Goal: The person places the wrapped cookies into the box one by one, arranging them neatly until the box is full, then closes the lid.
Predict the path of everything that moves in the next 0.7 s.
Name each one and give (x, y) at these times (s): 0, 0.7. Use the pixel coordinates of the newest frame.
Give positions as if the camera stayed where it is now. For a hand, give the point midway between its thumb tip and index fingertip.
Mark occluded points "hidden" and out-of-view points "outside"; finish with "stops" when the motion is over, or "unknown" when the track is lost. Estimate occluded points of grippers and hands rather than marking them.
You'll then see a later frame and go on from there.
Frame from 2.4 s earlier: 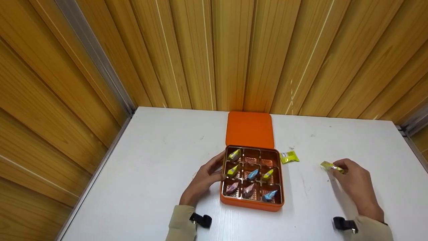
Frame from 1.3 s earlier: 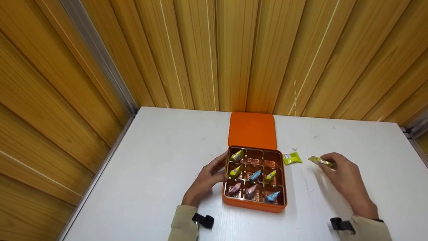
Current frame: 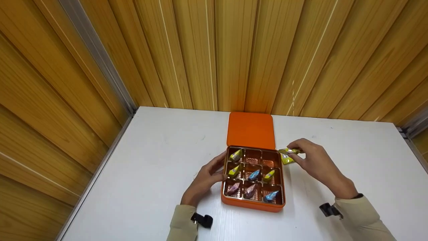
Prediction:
yellow-green wrapped cookie: (289, 151) (275, 150)
right hand: (292, 155) (277, 155)

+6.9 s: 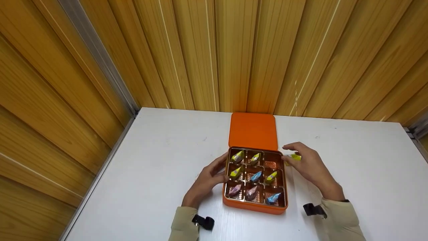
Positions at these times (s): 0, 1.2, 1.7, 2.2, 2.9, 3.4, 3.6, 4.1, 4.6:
right hand: (287, 155) (296, 159) (296, 160) (297, 162) (302, 160) (302, 161) (302, 161) (299, 160) (300, 154)

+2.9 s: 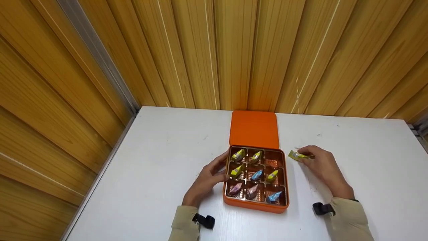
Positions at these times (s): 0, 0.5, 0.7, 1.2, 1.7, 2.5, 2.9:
yellow-green wrapped cookie: (298, 156) (299, 157) (299, 158) (295, 157) (296, 151) (289, 151) (282, 154)
right hand: (304, 158) (304, 159) (304, 159) (300, 158) (301, 152) (292, 154) (287, 157)

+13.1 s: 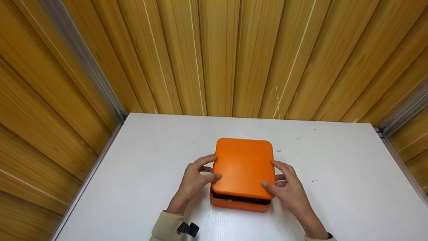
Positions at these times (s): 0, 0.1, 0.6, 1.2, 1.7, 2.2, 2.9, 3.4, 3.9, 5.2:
orange square tin lid: (243, 167) (243, 168) (242, 173) stops
left hand: (223, 168) (223, 169) (222, 174) (222, 176) (222, 175) (223, 174) (222, 175) (222, 175) (222, 173) (225, 156)
right hand: (269, 173) (269, 175) (268, 180) (266, 182) (265, 182) (264, 182) (263, 182) (263, 183) (264, 180) (263, 161)

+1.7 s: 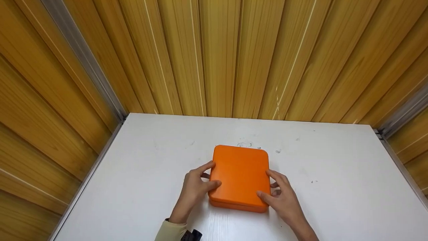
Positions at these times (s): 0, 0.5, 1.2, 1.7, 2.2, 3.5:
left hand: (221, 175) (222, 174) (222, 175) (221, 175) (221, 173) (225, 156)
right hand: (264, 182) (264, 182) (263, 182) (263, 183) (263, 181) (262, 161)

